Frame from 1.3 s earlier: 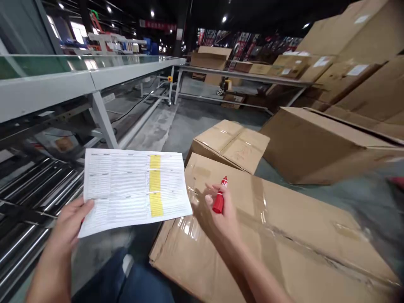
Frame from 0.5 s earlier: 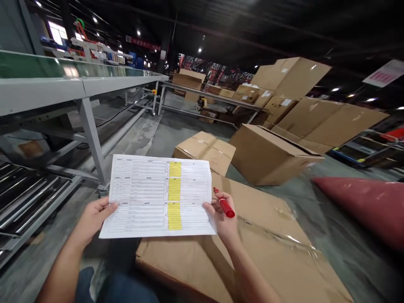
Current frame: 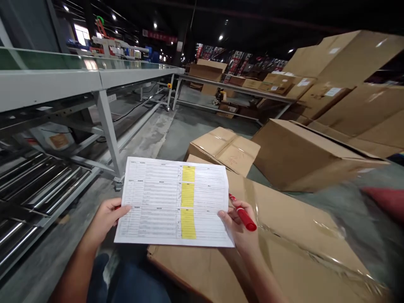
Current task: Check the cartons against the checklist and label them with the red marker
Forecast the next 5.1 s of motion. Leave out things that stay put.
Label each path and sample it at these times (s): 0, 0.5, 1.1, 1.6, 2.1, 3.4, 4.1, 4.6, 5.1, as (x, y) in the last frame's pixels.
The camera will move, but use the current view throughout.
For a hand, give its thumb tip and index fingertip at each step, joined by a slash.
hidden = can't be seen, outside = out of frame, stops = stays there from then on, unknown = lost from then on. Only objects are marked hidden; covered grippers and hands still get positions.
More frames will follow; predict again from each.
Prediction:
white checklist sheet with yellow column: (175, 202) (172, 209) (173, 206) (173, 206) (169, 207) (173, 205) stops
left hand: (134, 205)/(135, 204) (134, 196)/(134, 193) (137, 195)/(133, 191) (138, 191)/(135, 188) stops

